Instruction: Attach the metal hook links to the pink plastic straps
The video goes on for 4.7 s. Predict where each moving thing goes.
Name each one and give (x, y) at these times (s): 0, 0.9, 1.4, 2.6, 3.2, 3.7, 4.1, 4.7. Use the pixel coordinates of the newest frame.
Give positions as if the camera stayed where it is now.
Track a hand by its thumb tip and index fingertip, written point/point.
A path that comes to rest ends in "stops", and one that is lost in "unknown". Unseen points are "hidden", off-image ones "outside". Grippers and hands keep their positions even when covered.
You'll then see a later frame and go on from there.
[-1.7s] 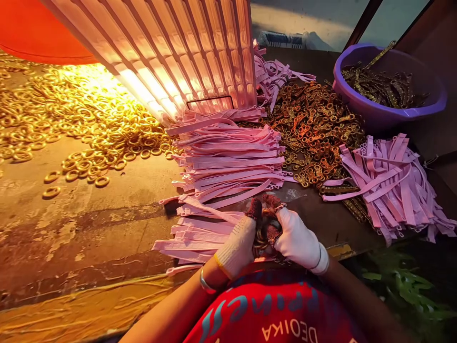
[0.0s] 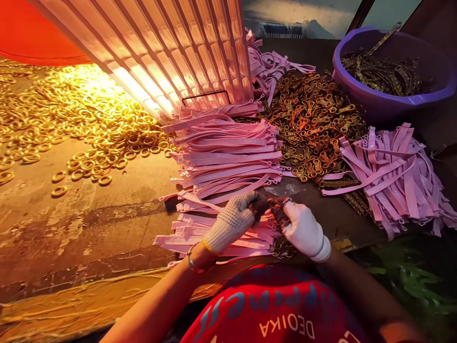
brass hook link: (275, 205) (265, 208) (261, 213) (264, 205) (283, 201) (283, 201) hidden hidden
pink plastic strap: (206, 204) (212, 206) (208, 214) (212, 208) (231, 210) hidden hidden hidden
brass hook link: hidden hidden hidden hidden hidden (297, 180) (272, 205) (272, 216)
left hand: (266, 199)/(265, 209) (253, 203)/(255, 203) (256, 210)/(245, 221) (257, 212)/(269, 210) (242, 196)/(239, 206) (257, 203)/(262, 198) (264, 204)/(271, 209) (269, 213)/(261, 225)
right hand: (282, 217)/(276, 212) (273, 220)/(261, 209) (270, 209)/(267, 217) (270, 214)/(270, 215) (302, 177)/(300, 177) (299, 189)/(291, 183) (262, 214)/(261, 202) (273, 227)/(267, 218)

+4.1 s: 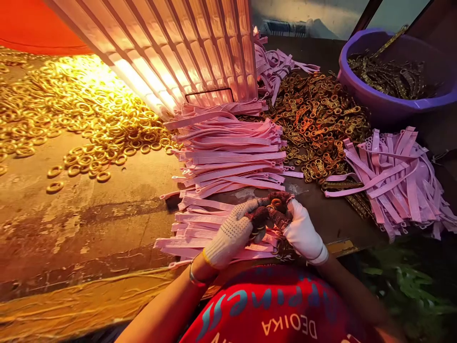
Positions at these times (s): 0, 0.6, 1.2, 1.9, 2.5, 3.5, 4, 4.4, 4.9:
brass hook link: (280, 208) (277, 217) (282, 218) (295, 200) (271, 221) (290, 214) (290, 217) hidden hidden
pink plastic strap: hidden hidden (232, 185) (228, 184) (228, 200) (238, 208) (220, 206) stops
left hand: (269, 205)/(274, 210) (274, 214)/(264, 226) (275, 209)/(268, 220) (280, 189)/(283, 185) (264, 229)/(262, 231) (208, 212)/(209, 214) (256, 198)/(278, 202) (281, 226)/(285, 218) (278, 216)/(271, 228)
right hand: (266, 215)/(266, 202) (276, 228)/(270, 219) (280, 226)/(282, 228) (298, 223)/(286, 204) (275, 217)/(273, 223) (294, 227)/(292, 225) (317, 175)/(314, 174) (268, 219)/(262, 208) (276, 218)/(276, 206)

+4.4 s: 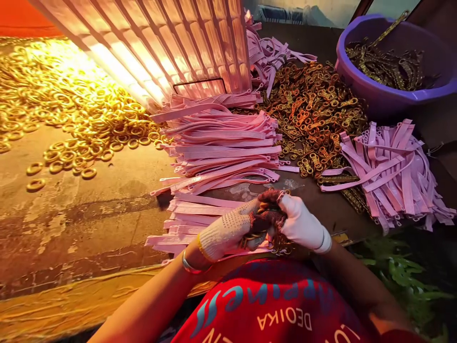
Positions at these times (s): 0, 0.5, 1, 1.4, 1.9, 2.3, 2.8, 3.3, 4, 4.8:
brass hook link: (271, 204) (279, 209) (280, 247) (274, 215) (272, 220) (283, 199) (274, 198) (264, 209) (265, 217) (280, 215)
pink plastic strap: hidden hidden hidden hidden (216, 187) (215, 186) (210, 194) (216, 204) (221, 203) (220, 203)
left hand: (276, 221)/(280, 214) (272, 212)/(265, 223) (262, 206)/(265, 195) (269, 212)/(262, 211) (268, 217)/(263, 214) (267, 194)/(270, 191) (261, 190)/(262, 192) (263, 221)/(258, 225) (250, 223)/(258, 223) (254, 218)/(259, 210)
right hand: (262, 215)/(257, 203) (270, 214)/(270, 202) (271, 245)/(261, 235) (268, 214)/(261, 207) (278, 227)/(266, 211) (287, 217)/(278, 210) (282, 221)/(263, 201) (270, 209)/(269, 213) (268, 224)/(267, 221) (313, 160)/(312, 166)

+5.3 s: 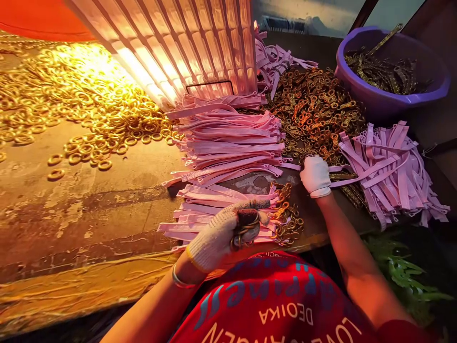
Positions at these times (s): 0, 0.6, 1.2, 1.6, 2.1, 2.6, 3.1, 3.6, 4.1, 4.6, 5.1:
handful of gold rings: (245, 231) hidden hidden hidden hidden hidden (253, 199) hidden hidden hidden hidden
brass hook link: hidden (276, 199) (278, 210) (276, 216) (283, 199) (297, 185) (278, 183) (275, 193) (276, 193) (283, 185) (283, 185)
pink plastic strap: hidden hidden hidden hidden (231, 173) (229, 174) (227, 178) (229, 190) (226, 192) (244, 199) (248, 199)
left hand: (259, 211)/(266, 206) (274, 223)/(267, 191) (272, 207)/(263, 226) (275, 208)/(264, 223) (275, 200)/(274, 199) (273, 180)/(279, 174) (269, 178)/(264, 188) (265, 206)/(269, 204) (261, 205)/(266, 207) (236, 200)/(242, 200) (238, 187)/(241, 193)
right hand: (308, 166)/(309, 165) (264, 219)/(259, 207) (278, 218)/(264, 204) (277, 220)/(280, 220) (290, 210)/(284, 211) (297, 189)/(292, 188) (285, 199)/(271, 185) (280, 196)/(279, 201) (274, 208)/(272, 208) (294, 181)/(294, 179) (317, 152)/(316, 154)

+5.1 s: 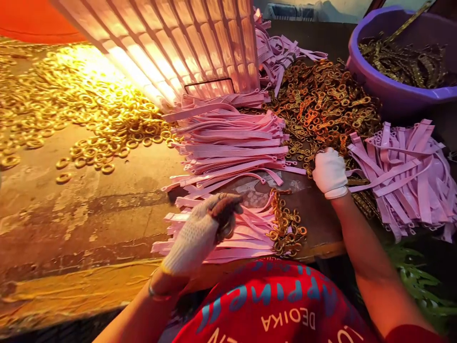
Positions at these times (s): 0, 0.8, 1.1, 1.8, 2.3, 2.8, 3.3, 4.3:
brass hook link: hidden (253, 220) (254, 217) (262, 214) (279, 206) (265, 203) (242, 216) (242, 231)
pink plastic strap: hidden hidden hidden (219, 184) (219, 186) (210, 201) (207, 209) (197, 212)
left hand: (235, 197)/(240, 202) (258, 211)/(263, 205) (254, 204)/(256, 206) (256, 208)/(253, 222) (265, 177)/(264, 179) (261, 208)/(263, 212) (265, 283)/(290, 281) (240, 226)/(232, 245)
right hand: (323, 156)/(322, 157) (261, 227)/(244, 215) (261, 224)/(255, 203) (268, 228)/(269, 226) (289, 218)/(278, 201) (279, 218)/(268, 196) (270, 206)/(258, 212) (262, 236)/(246, 225)

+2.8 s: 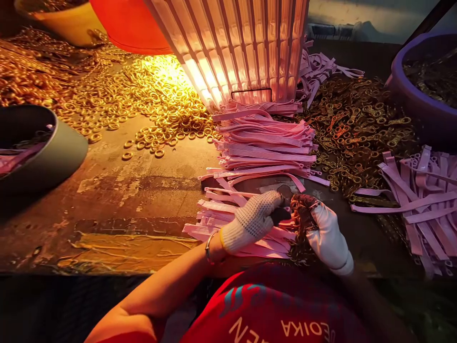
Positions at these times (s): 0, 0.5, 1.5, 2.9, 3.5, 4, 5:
brass hook link: (297, 204) (285, 210) (278, 224) (298, 226) (308, 219) hidden hidden
pink plastic strap: (241, 194) (244, 200) (236, 201) (245, 206) (241, 193) stops
left hand: (286, 210)/(286, 214) (290, 280)/(315, 284) (272, 221)/(260, 238) (261, 225)/(267, 230) (265, 188)/(283, 202) (277, 218)/(282, 190) (283, 222)/(280, 225)
right hand: (301, 222)/(294, 200) (301, 208)/(285, 213) (286, 236)/(272, 222) (297, 227)/(297, 231) (332, 166)/(331, 164) (354, 157)/(348, 160) (297, 233)/(282, 213)

